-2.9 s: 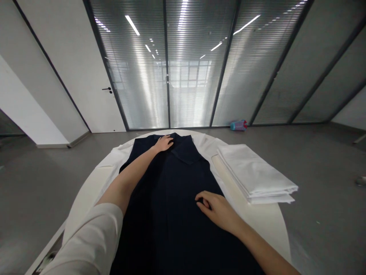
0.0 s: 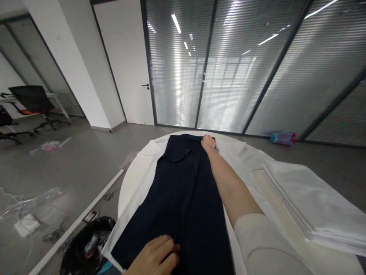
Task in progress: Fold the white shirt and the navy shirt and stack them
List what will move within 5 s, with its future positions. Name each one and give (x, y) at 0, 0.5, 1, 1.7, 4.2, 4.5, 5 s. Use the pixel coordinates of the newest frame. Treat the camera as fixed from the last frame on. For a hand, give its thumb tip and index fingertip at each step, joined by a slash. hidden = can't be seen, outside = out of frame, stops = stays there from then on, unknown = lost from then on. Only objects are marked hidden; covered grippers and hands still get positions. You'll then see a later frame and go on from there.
navy shirt: (183, 195) (183, 195) (183, 194) (186, 198) (197, 193) (197, 194) (199, 199)
right hand: (204, 141)/(204, 140) (199, 142)/(199, 143) (201, 138)/(202, 138) (164, 168)/(165, 167) (191, 271)/(200, 270) outside/(194, 274) outside/(205, 273)

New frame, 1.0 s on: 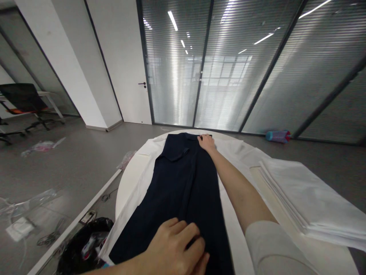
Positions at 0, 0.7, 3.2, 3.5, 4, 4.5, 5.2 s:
navy shirt: (182, 192) (184, 197) (195, 191) (196, 193) (198, 197) (198, 203) (197, 206)
left hand: (205, 253)/(202, 243) (188, 156)/(190, 159) (197, 140)/(195, 141) (199, 150)/(199, 146) (196, 153)/(196, 149) (173, 223)/(159, 232) (172, 268)/(162, 215)
right hand: (198, 137)/(200, 137) (162, 167)/(163, 167) (191, 269)/(199, 268) outside/(193, 273) (203, 274)/(204, 271) (199, 185)/(201, 173) (195, 182)/(193, 174)

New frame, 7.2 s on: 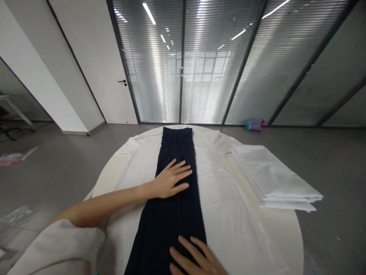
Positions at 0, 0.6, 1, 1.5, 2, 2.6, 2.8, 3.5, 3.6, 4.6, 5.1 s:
navy shirt: (174, 187) (174, 200) (172, 201) (172, 201) (176, 170) stops
left hand: (187, 184)/(194, 171) outside/(186, 253) (122, 259)/(151, 257) (133, 240)/(149, 237) (161, 173)/(160, 176) (154, 183)/(151, 171) (153, 201)/(153, 176) (170, 194)/(173, 176) (169, 194)/(172, 176) (178, 131)/(178, 129) (183, 133)/(180, 128)
right hand: (181, 274)/(170, 268) outside (214, 274)/(195, 274) (212, 260)/(202, 260) (194, 180)/(195, 176) (196, 187)/(199, 170) (195, 189)/(195, 172) (174, 203)/(177, 181) (175, 204)/(179, 180) stops

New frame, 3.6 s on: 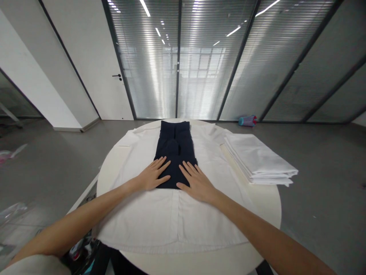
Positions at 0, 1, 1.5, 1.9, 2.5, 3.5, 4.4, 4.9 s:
navy shirt: (176, 154) (175, 158) (175, 156) (175, 161) (176, 163) stops
left hand: (170, 177)/(172, 162) (177, 123)/(176, 121) (181, 125)/(178, 120) (181, 130)/(180, 127) (162, 137)/(158, 142) (163, 140)/(161, 141) (175, 147)/(177, 139) (185, 158)/(185, 155)
right hand: (176, 184)/(179, 165) (177, 185)/(180, 167) (177, 186)/(179, 167) (190, 161)/(189, 155) (191, 140)/(194, 142) (194, 146)/(192, 144) (177, 144)/(178, 137) (174, 139)/(177, 135)

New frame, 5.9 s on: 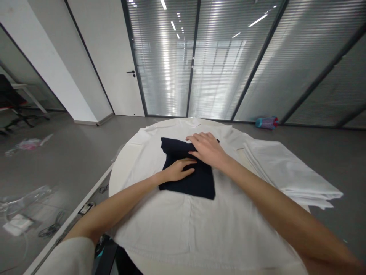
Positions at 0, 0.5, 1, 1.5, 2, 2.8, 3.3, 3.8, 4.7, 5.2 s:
navy shirt: (189, 168) (185, 173) (186, 172) (187, 175) (188, 176) (189, 176) (210, 166) (306, 160) (283, 169) (290, 168)
left hand: (194, 168)/(199, 165) (192, 197)/(192, 182) (186, 200)/(187, 190) (178, 163)/(184, 163) (187, 176)/(190, 160) (178, 191)/(188, 186) (191, 164)/(194, 164) (264, 146)/(273, 146) (230, 170)/(234, 159) (148, 143)/(145, 137)
right hand: (190, 150)/(188, 141) (193, 172)/(188, 168) (195, 184)/(187, 176) (190, 178)/(187, 174) (185, 177)/(188, 159) (189, 159)/(192, 159) (209, 148)/(212, 152) (322, 149)/(319, 155) (275, 156)/(281, 149) (201, 145)/(204, 139)

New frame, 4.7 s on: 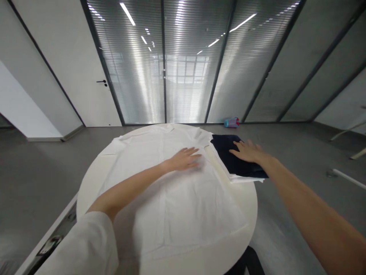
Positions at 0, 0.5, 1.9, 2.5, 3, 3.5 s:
white shirt: (166, 182) (166, 182) (155, 174) (161, 178) stops
left hand: (197, 165)/(200, 155) (123, 152)/(120, 146) (88, 149)/(83, 147) (149, 157)/(151, 153) (127, 148)/(131, 150) (142, 155)/(142, 160)
right hand: (228, 147)/(233, 141) (175, 147)/(177, 142) (174, 148)/(177, 142) (182, 140)/(184, 135) (182, 142)/(186, 137) (183, 145)/(185, 145)

